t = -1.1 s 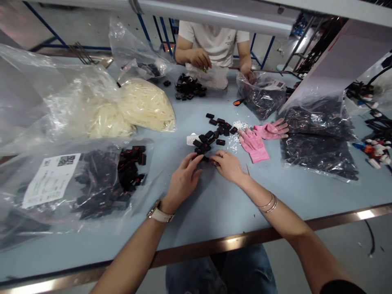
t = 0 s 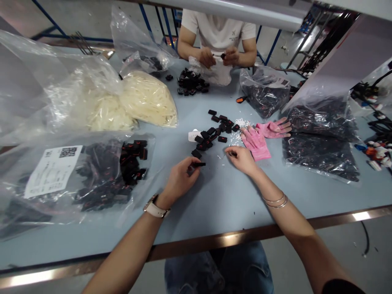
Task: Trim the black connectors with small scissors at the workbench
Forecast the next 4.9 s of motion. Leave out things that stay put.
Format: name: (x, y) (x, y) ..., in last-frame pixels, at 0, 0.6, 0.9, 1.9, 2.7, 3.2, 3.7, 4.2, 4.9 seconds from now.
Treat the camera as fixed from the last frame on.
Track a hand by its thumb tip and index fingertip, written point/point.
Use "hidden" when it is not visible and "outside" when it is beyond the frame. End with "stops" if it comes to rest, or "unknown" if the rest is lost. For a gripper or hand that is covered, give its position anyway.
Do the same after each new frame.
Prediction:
small metal scissors: (233, 154) (225, 167) (225, 164) (218, 168) (212, 172) (219, 166) (217, 168) (215, 174) (219, 168)
left hand: (198, 167)/(200, 163) (199, 169)/(202, 165) (200, 169)/(202, 165) (206, 171)/(204, 169) stops
right hand: (229, 156)/(223, 154) (227, 167)/(220, 169) (219, 167)/(215, 167) (207, 168)/(204, 169) (207, 172)/(203, 171) (208, 166)/(205, 167) (208, 167)/(203, 168) (212, 170)/(203, 169) (213, 166)/(204, 163)

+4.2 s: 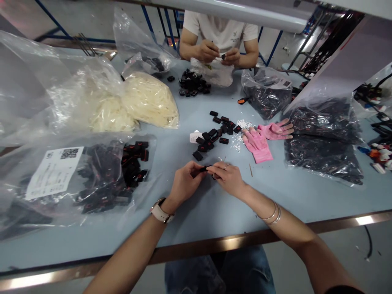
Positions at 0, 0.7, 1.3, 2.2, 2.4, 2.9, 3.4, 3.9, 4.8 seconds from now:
small metal scissors: (216, 176) (220, 170) (219, 170) (217, 172) (216, 173) (215, 173) (215, 175) (227, 174) (222, 173)
right hand: (213, 172)/(204, 170) (214, 168)/(205, 165) (213, 170)/(207, 170) (211, 171)/(205, 168) (213, 174)/(206, 166) (213, 172)/(207, 167) (210, 172)/(205, 169) (217, 168)/(210, 166) (221, 166)/(214, 173)

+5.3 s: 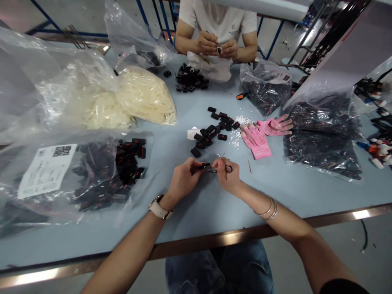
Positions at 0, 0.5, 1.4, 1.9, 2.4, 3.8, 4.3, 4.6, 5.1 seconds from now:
small metal scissors: (219, 169) (218, 169) (220, 167) (222, 165) (237, 154) (226, 154) (219, 157) (219, 158) (214, 161)
black plastic connector: (203, 167) (202, 166) (202, 166) (202, 166) (125, 144) hidden hidden hidden hidden
black plastic connector: (196, 152) (196, 152) (196, 152) (196, 152) (196, 152) (195, 166) (200, 167) stops
left hand: (204, 169)/(202, 168) (203, 168)/(202, 167) (203, 168)/(201, 168) (204, 168)/(200, 167) (122, 145)/(135, 150) (198, 168)/(197, 165) (202, 169)/(202, 165) stops
right hand: (218, 162)/(212, 168) (216, 162)/(211, 169) (219, 159)/(213, 167) (223, 153)/(217, 164) (241, 140)/(235, 152) (225, 156)/(219, 154) (223, 157)/(217, 156) (210, 158)/(207, 161) (205, 163)/(206, 167)

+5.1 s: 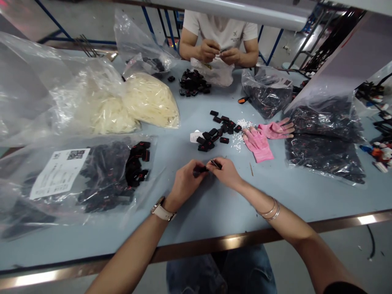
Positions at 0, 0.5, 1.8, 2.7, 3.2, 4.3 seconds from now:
small metal scissors: (216, 164) (215, 167) (217, 167) (213, 175) (216, 173) (221, 170)
right hand: (207, 166)/(208, 169) (206, 168)/(206, 171) (206, 167)/(204, 168) (212, 173)/(203, 171) (212, 171)/(203, 168) (218, 162)/(214, 170)

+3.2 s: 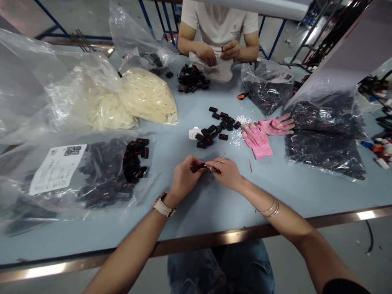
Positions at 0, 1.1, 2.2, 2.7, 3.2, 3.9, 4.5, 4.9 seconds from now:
small metal scissors: (215, 170) (220, 167) (218, 169) (219, 168) (221, 168) (217, 167) (225, 161) (228, 157)
black plastic connector: (199, 167) (200, 167) (200, 168) (200, 168) (200, 167) (200, 167) (201, 167) (183, 156)
left hand: (205, 168)/(198, 167) (206, 169)/(200, 167) (206, 168)/(201, 167) (206, 169)/(200, 167) (206, 169)/(200, 167) (205, 168)/(200, 167) (205, 170)/(203, 166) (185, 155)/(180, 150)
right hand: (211, 168)/(202, 165) (217, 159)/(213, 167) (214, 161)/(211, 168) (216, 160)/(212, 167) (217, 159)/(214, 167) (213, 160)/(212, 169) (227, 150)/(220, 161) (231, 144)/(224, 156)

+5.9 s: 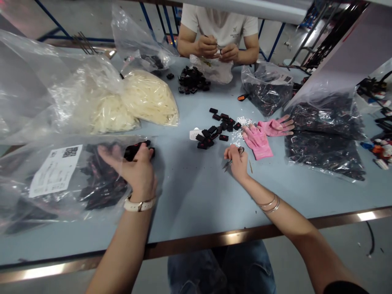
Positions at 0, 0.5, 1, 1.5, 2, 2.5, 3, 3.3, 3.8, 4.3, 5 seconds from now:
small metal scissors: (234, 158) (227, 141) (223, 150) (227, 150) (242, 141) (241, 139) (234, 144) (230, 145) (213, 164) (212, 168) (214, 169)
black plastic connector: (224, 138) (222, 140) (218, 151) (202, 167) (206, 169) (206, 169) (206, 169) (205, 167) (200, 167) stops
left hand: (150, 148)/(108, 143) (200, 167)/(204, 164) (204, 171)/(206, 163) (204, 169)/(203, 168) (205, 172)/(207, 169) (205, 171)/(207, 169) (205, 172)/(207, 169) (204, 171)/(205, 168) (203, 169)/(202, 168) stops
right hand: (234, 143)/(228, 157) (224, 143)/(225, 141) (217, 154)/(220, 154) (217, 153)/(223, 155) (240, 144)/(239, 148) (237, 140)/(231, 139) (234, 145)/(229, 144) (225, 145)/(222, 146) (211, 164)/(205, 165) stops

